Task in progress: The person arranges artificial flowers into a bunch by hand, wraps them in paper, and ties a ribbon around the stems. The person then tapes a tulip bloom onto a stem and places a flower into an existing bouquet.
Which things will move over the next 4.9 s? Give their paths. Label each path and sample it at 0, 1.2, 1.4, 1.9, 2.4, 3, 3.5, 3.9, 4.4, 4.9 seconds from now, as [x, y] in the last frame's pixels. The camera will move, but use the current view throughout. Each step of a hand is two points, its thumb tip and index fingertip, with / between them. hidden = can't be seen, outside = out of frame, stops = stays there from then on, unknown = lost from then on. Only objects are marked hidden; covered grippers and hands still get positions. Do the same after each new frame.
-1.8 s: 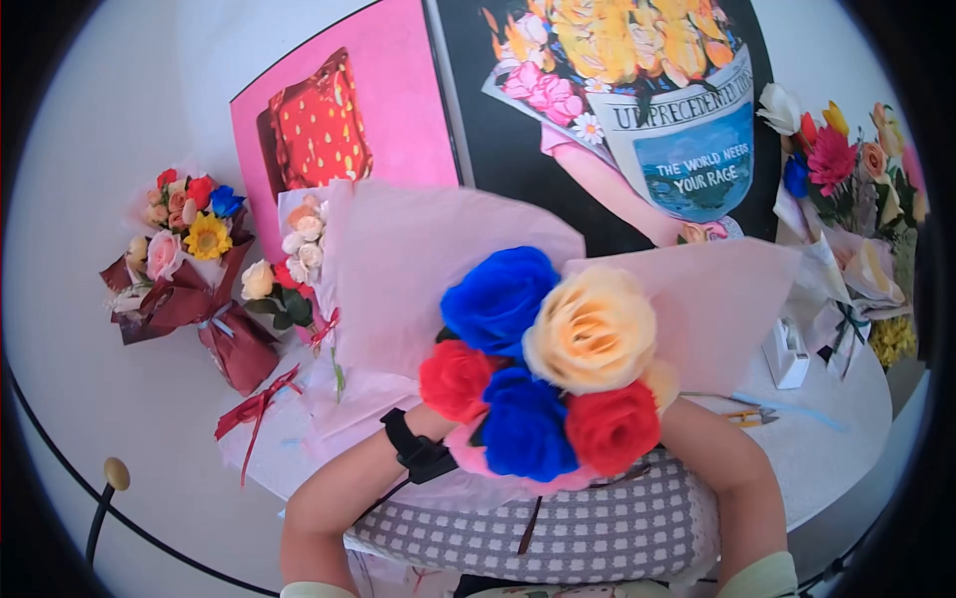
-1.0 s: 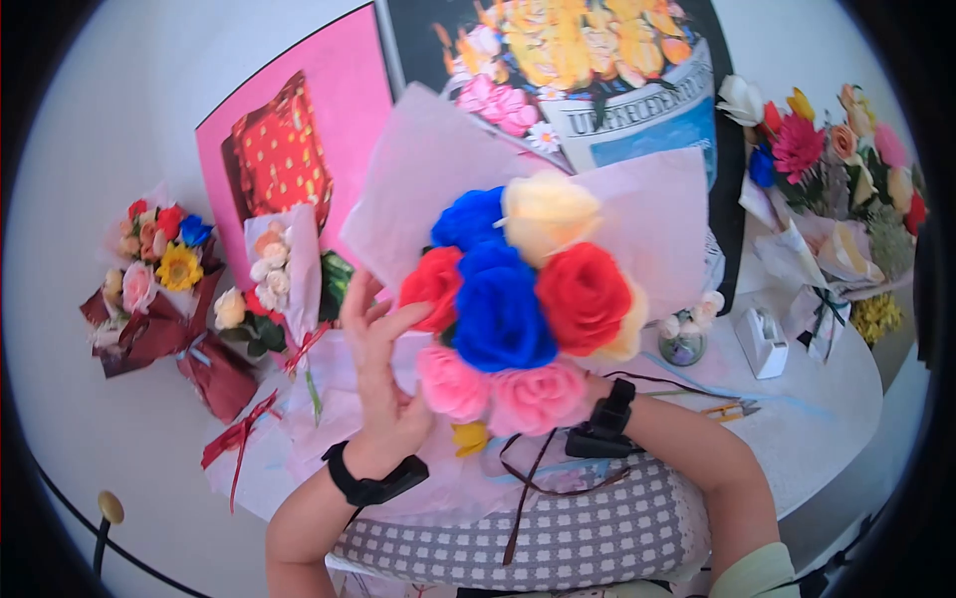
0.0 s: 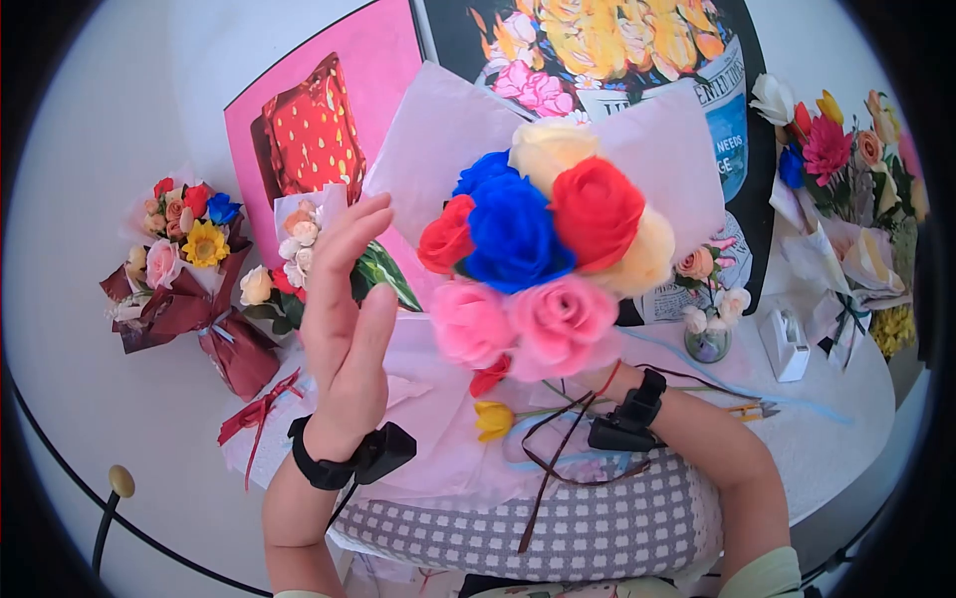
rose bouquet wrapped in pink paper: [538, 247] [530, 201] [536, 192] [538, 244] [498, 330] [505, 380] [512, 417] [513, 399] [516, 367] [524, 339]
red artificial rose: [488, 377] [488, 377] [488, 377] [409, 361] [281, 326] [571, 253] [549, 263] [552, 313] [522, 283] [527, 246]
left hand: [394, 290]/[385, 218] [438, 196]/[430, 178] [427, 221]/[411, 204] [486, 398]/[484, 374] [265, 364]/[245, 314] [477, 297]/[488, 288] [508, 327]/[520, 314] [519, 324]/[523, 296] [460, 326]/[494, 281] [456, 309]/[457, 287]
right hand: [513, 334]/[507, 307] [520, 326]/[524, 325] [525, 309]/[533, 314] [531, 323]/[528, 301] [543, 334]/[540, 310] [532, 341]/[532, 315] [534, 339]/[532, 315] [533, 349]/[525, 322] [533, 342]/[518, 310] [535, 336]/[519, 311]

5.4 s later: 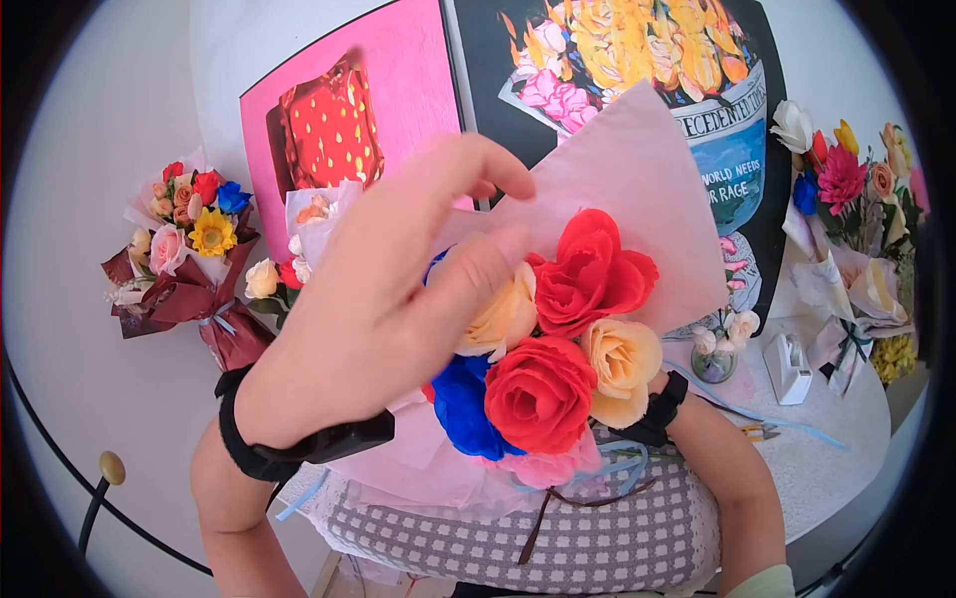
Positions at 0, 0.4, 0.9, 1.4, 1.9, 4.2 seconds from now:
rose bouquet wrapped in pink paper: [535, 344] [545, 357] [558, 289] [519, 226] [454, 196] hidden
red artificial rose: [587, 275] [603, 284] [623, 210] [588, 173] [544, 132] hidden
left hand: [517, 268]/[520, 204] [511, 210]/[508, 175] [470, 234]/[467, 182] [578, 360]/[566, 339] [524, 289]/[527, 263] unknown
right hand: [561, 345]/[546, 321] [568, 352]/[554, 327] [547, 329]/[537, 302] [522, 363]/[518, 341] [512, 385]/[505, 351] [691, 365]/[719, 283]

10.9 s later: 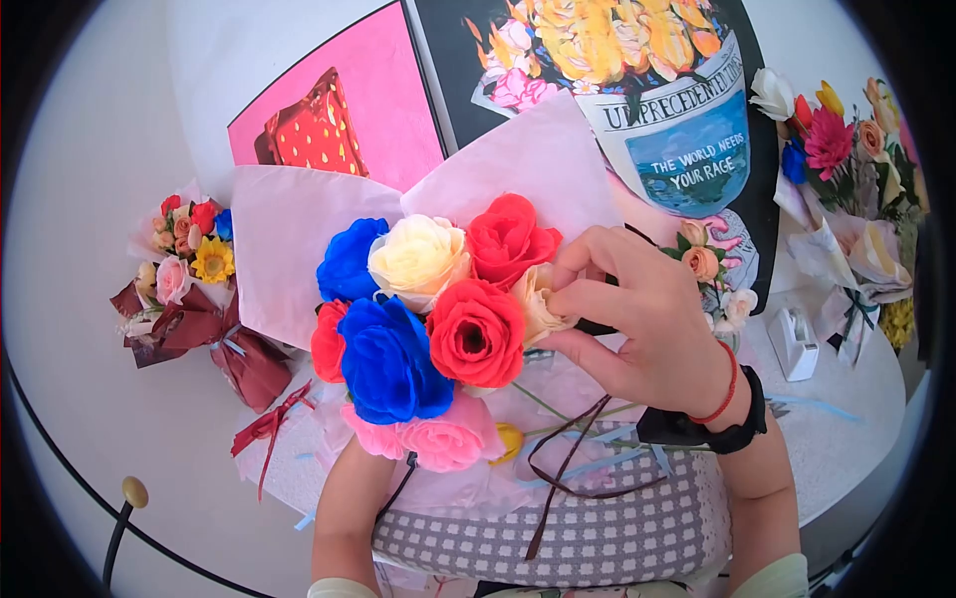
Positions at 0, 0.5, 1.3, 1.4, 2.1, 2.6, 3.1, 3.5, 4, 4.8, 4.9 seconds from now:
rose bouquet wrapped in pink paper: hidden hidden hidden hidden [479, 392] [471, 391] [457, 385] [458, 384] [458, 377] [420, 299] [438, 303]
red artificial rose: hidden [555, 291] [541, 292] [544, 295] [561, 312] [579, 320] [584, 325] [565, 331] [549, 326] [486, 224] [501, 226]
right hand: [559, 332]/[575, 314] [594, 307]/[600, 289] [612, 309]/[581, 288] [620, 292]/[588, 274] [606, 313]/[595, 288] [642, 313]/[607, 289] [641, 328]/[619, 287] [617, 338]/[605, 320] [640, 333]/[635, 311] [547, 276]/[535, 234] [557, 257]/[538, 226]

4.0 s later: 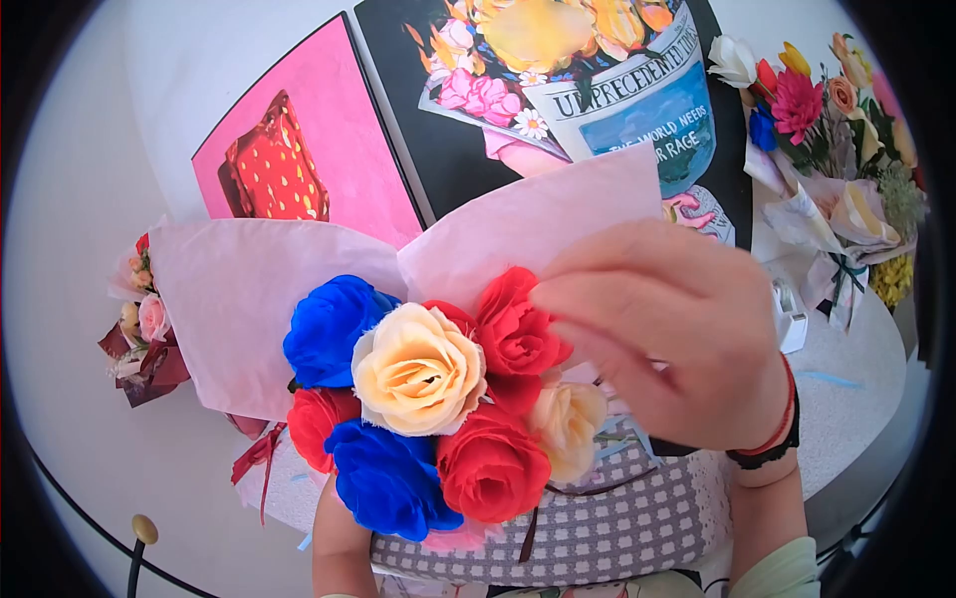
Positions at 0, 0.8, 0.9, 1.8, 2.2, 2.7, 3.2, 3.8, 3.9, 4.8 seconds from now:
rose bouquet wrapped in pink paper: [426, 389] [379, 315] [397, 317] [372, 261] [414, 266] [390, 249] [410, 216] [411, 234] [411, 235] [394, 253]
red artificial rose: [512, 329] [436, 232] [452, 232] hidden hidden hidden hidden [431, 119] [440, 116] [425, 145]
left hand: [471, 352]/[474, 323] [447, 363]/[434, 343] [452, 363]/[437, 344] [465, 341]/[463, 321] [451, 369]/[438, 335] [440, 358]/[439, 317] [424, 323]/[422, 312] [436, 331]/[442, 321] [439, 334]/[444, 319] [435, 332]/[427, 306]
right hand: [585, 337]/[575, 315] [485, 285]/[472, 242] [492, 263]/[473, 233] [447, 390]/[456, 352] [461, 392]/[465, 372] [457, 371]/[473, 357] [469, 352]/[465, 364] [459, 361]/[461, 325] [458, 361]/[465, 326] [478, 349]/[491, 311]

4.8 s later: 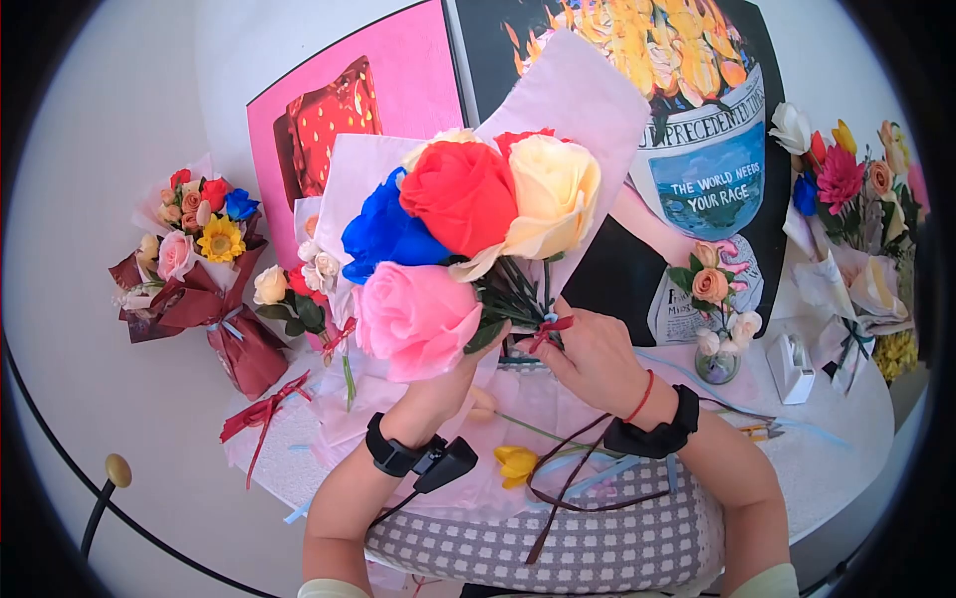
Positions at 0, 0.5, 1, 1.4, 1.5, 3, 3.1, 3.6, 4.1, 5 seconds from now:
rose bouquet wrapped in pink paper: [471, 239] [480, 270] [506, 294] [530, 281] [526, 283] [562, 200] [557, 195] [551, 192] [557, 204] [561, 202]
red artificial rose: [523, 142] [547, 174] [583, 209] [610, 196] [603, 194] hidden hidden hidden hidden hidden
left hand: [499, 324]/[493, 297] [506, 358]/[507, 324] [446, 328]/[474, 305] [436, 267]/[453, 247] [417, 267]/[434, 246] [565, 328]/[575, 339] [562, 330]/[573, 341] [563, 335]/[568, 357] [557, 347]/[567, 359] [554, 332]/[557, 314]
right hand: [533, 348]/[551, 313] [537, 349]/[550, 320] [532, 361]/[531, 306] [551, 346]/[548, 299] [552, 343]/[548, 301] [571, 322]/[582, 324] [573, 322]/[581, 324] [571, 328]/[580, 332] [565, 340]/[575, 333] [562, 315]/[576, 298]

